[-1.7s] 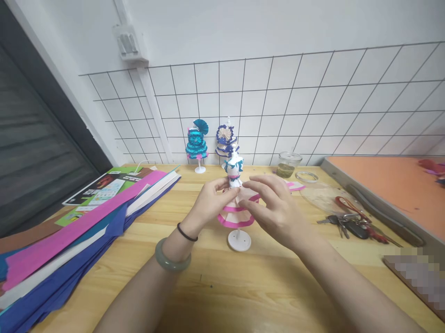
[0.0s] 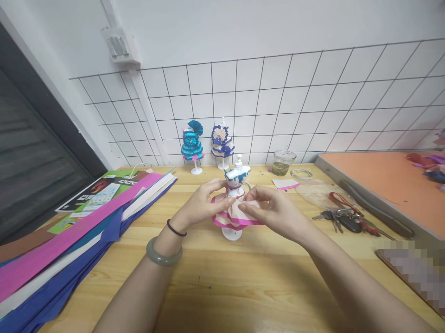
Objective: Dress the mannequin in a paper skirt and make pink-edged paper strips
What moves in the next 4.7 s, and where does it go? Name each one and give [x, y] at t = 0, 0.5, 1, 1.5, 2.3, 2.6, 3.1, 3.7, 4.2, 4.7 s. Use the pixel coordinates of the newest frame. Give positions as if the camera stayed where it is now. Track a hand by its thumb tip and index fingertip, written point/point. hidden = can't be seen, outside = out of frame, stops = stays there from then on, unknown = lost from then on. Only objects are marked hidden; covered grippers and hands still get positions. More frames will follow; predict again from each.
left hand: [236, 200]/[241, 187] [236, 201]/[241, 185] [236, 201]/[241, 186] [237, 198]/[241, 184] [238, 200]/[243, 187] [238, 196]/[241, 185] [235, 196]/[235, 174] [237, 197]/[239, 175] [233, 193]/[231, 170] [238, 197]/[225, 162]
right hand: [243, 205]/[247, 207] [241, 202]/[246, 206] [241, 201]/[245, 207] [242, 205]/[236, 207] [243, 201]/[242, 203] [243, 201]/[242, 202] [246, 199]/[242, 194] [241, 199]/[242, 184] stops

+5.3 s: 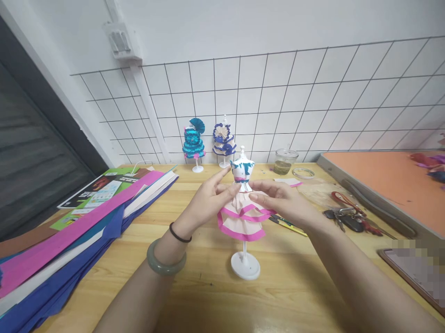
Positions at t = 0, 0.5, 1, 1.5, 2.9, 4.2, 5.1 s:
small mannequin with pink-edged paper skirt: [243, 208] [240, 208] [239, 209] [228, 190] [236, 190] [248, 189] [252, 191]
yellow-green thread snips: [287, 225] [287, 225] [287, 225] [287, 225] [273, 231] [277, 229] [278, 231]
pink-edged cream paper strip piece: [259, 203] [255, 206] [254, 206] [247, 185] [255, 186] [271, 191] [279, 194]
left hand: [241, 186]/[231, 165] [245, 192]/[243, 191] [243, 198]/[244, 190] [229, 184]/[226, 172] [240, 185]/[222, 165] [249, 194]/[236, 174] [253, 196]/[247, 178]
right hand: [252, 196]/[243, 186] [246, 197]/[242, 191] [246, 198]/[242, 191] [264, 176]/[258, 172] [270, 222]/[258, 232] [272, 216]/[263, 229] [273, 217]/[264, 228]

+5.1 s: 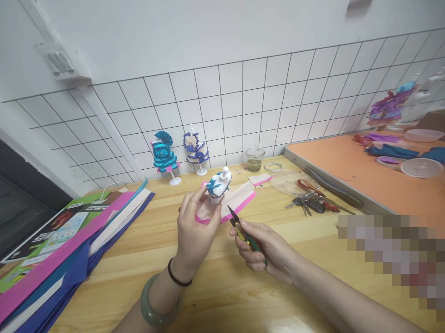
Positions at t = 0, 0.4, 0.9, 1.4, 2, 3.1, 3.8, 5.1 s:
small mannequin with pink-edged paper skirt: [216, 200] [215, 199] [215, 199] [218, 200] [218, 202] [221, 204] [222, 205] [207, 203]
yellow-green thread snips: [245, 234] [244, 234] [245, 235] [245, 234] [245, 235] [246, 234] [244, 230] [263, 213]
pink-edged cream paper strip piece: [241, 197] [241, 197] [241, 196] [240, 197] [244, 198] [249, 200] [252, 203] [236, 234]
left hand: [218, 204]/[209, 188] [217, 205]/[206, 188] [218, 203]/[203, 187] [219, 205]/[206, 188] [220, 205]/[207, 187] [222, 207]/[208, 187] [224, 207]/[209, 187] [202, 196]/[197, 182]
right hand: [239, 221]/[233, 234] [238, 220]/[233, 235] [238, 220]/[237, 236] [239, 221]/[238, 236] [239, 222]/[237, 237] [240, 220]/[238, 237] [239, 220]/[242, 237] [262, 214]/[261, 213]

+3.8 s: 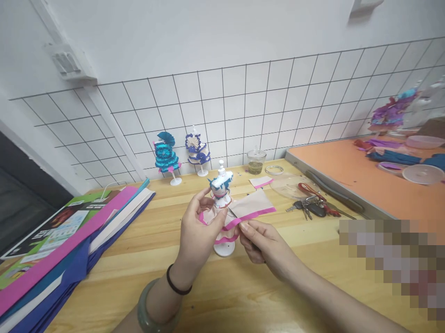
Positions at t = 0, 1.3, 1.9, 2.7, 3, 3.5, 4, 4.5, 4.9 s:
small mannequin with pink-edged paper skirt: [222, 206] [208, 204] [213, 209] [224, 207] [224, 210] [228, 206] [229, 200] [226, 203] [226, 202]
yellow-green thread snips: [245, 232] [263, 216] hidden hidden hidden hidden [262, 226] hidden hidden
pink-edged cream paper strip piece: [253, 205] [235, 238] stops
left hand: [225, 209]/[211, 188] [203, 197]/[198, 183] [210, 206]/[210, 186] [212, 206]/[210, 186] [217, 211]/[224, 210] [218, 214]/[223, 217] [212, 211]/[220, 206] [203, 211]/[213, 208] [209, 210]/[217, 206]
right hand: [240, 222]/[242, 239] [262, 217]/[262, 215] [219, 200]/[221, 177] [219, 198]/[218, 182] [219, 198]/[218, 183] [223, 195]/[223, 182] [228, 188]/[227, 177] [225, 193]/[223, 179] [224, 192]/[221, 178]

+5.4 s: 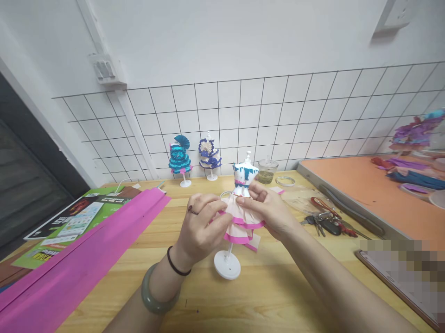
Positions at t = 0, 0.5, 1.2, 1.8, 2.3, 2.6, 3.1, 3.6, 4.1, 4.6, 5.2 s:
small mannequin with pink-edged paper skirt: [241, 210] [240, 209] [230, 219] [226, 228] [222, 230] [221, 229] [235, 228] [241, 215] [246, 215] [245, 217] [243, 218]
left hand: [223, 216]/[232, 220] [224, 219]/[234, 221] [230, 220]/[224, 204] [226, 235]/[226, 209] [227, 235]/[227, 209] [230, 232]/[227, 203] [251, 232]/[235, 207] [233, 211]/[235, 205] [231, 221]/[246, 221] [230, 220]/[235, 222] [229, 218]/[232, 221]
right hand: [240, 198]/[237, 185] [238, 201]/[237, 185] [229, 220]/[226, 197] [229, 237]/[216, 209] [229, 232]/[228, 183] [232, 229]/[224, 187] [235, 214]/[231, 190] [243, 200]/[239, 175] [248, 187]/[246, 183] stops

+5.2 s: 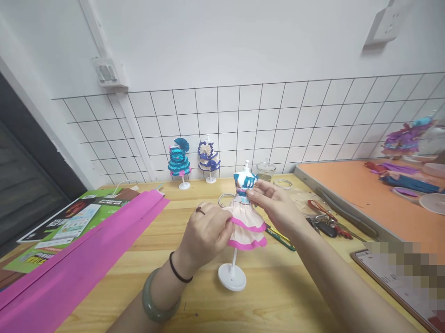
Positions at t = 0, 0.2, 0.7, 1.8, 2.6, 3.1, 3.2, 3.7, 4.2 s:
small mannequin with pink-edged paper skirt: [243, 219] [243, 219] [243, 221] [246, 218] [240, 211] [197, 187] [194, 187] [201, 186] [201, 186]
left hand: [228, 220]/[232, 222] [229, 222]/[233, 226] [225, 219]/[233, 217] [234, 225]/[240, 219] [159, 195]/[163, 194] [111, 185]/[112, 181] [109, 185]/[108, 180] [123, 184]/[124, 178] [133, 183]/[133, 178]
right hand: [247, 191]/[243, 185] [246, 191]/[241, 184] [249, 191]/[240, 182] [250, 191]/[244, 174] [250, 193]/[244, 177] [199, 174]/[200, 160] [192, 175]/[193, 162] [198, 163]/[200, 169] [200, 161]/[201, 172]

